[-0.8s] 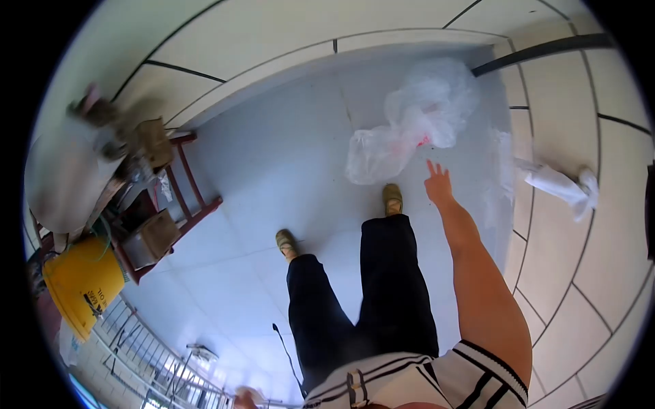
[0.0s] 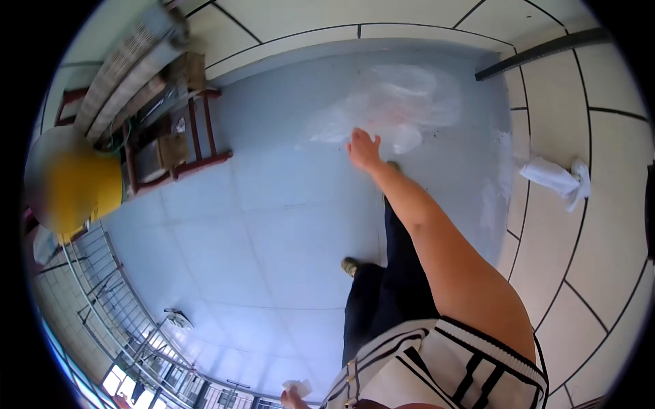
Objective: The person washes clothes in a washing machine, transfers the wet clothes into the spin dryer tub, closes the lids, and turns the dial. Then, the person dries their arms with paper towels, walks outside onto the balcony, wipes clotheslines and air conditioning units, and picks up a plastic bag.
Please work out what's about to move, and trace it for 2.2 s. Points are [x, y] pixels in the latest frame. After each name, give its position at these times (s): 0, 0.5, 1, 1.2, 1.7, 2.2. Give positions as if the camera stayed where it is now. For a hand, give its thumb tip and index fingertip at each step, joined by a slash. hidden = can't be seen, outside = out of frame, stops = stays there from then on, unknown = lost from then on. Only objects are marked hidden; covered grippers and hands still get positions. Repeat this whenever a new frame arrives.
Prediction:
translucent plastic bag with red print: [391, 107] [377, 122] [384, 111] [399, 111] [467, 119] [381, 219]
crumpled white paper towel: [298, 388] [291, 384] [295, 386] [287, 387] [284, 386] [253, 374]
left hand: [292, 384]/[293, 386] [288, 385]/[284, 383] [292, 386]/[289, 385] [284, 388]/[281, 386] [283, 386]/[279, 385] [251, 374]/[248, 376]
right hand: [349, 145]/[355, 132] [498, 72]/[493, 60] [538, 86]/[536, 58] [529, 99]/[534, 85] [537, 131]/[549, 124] [324, 221]/[325, 212]

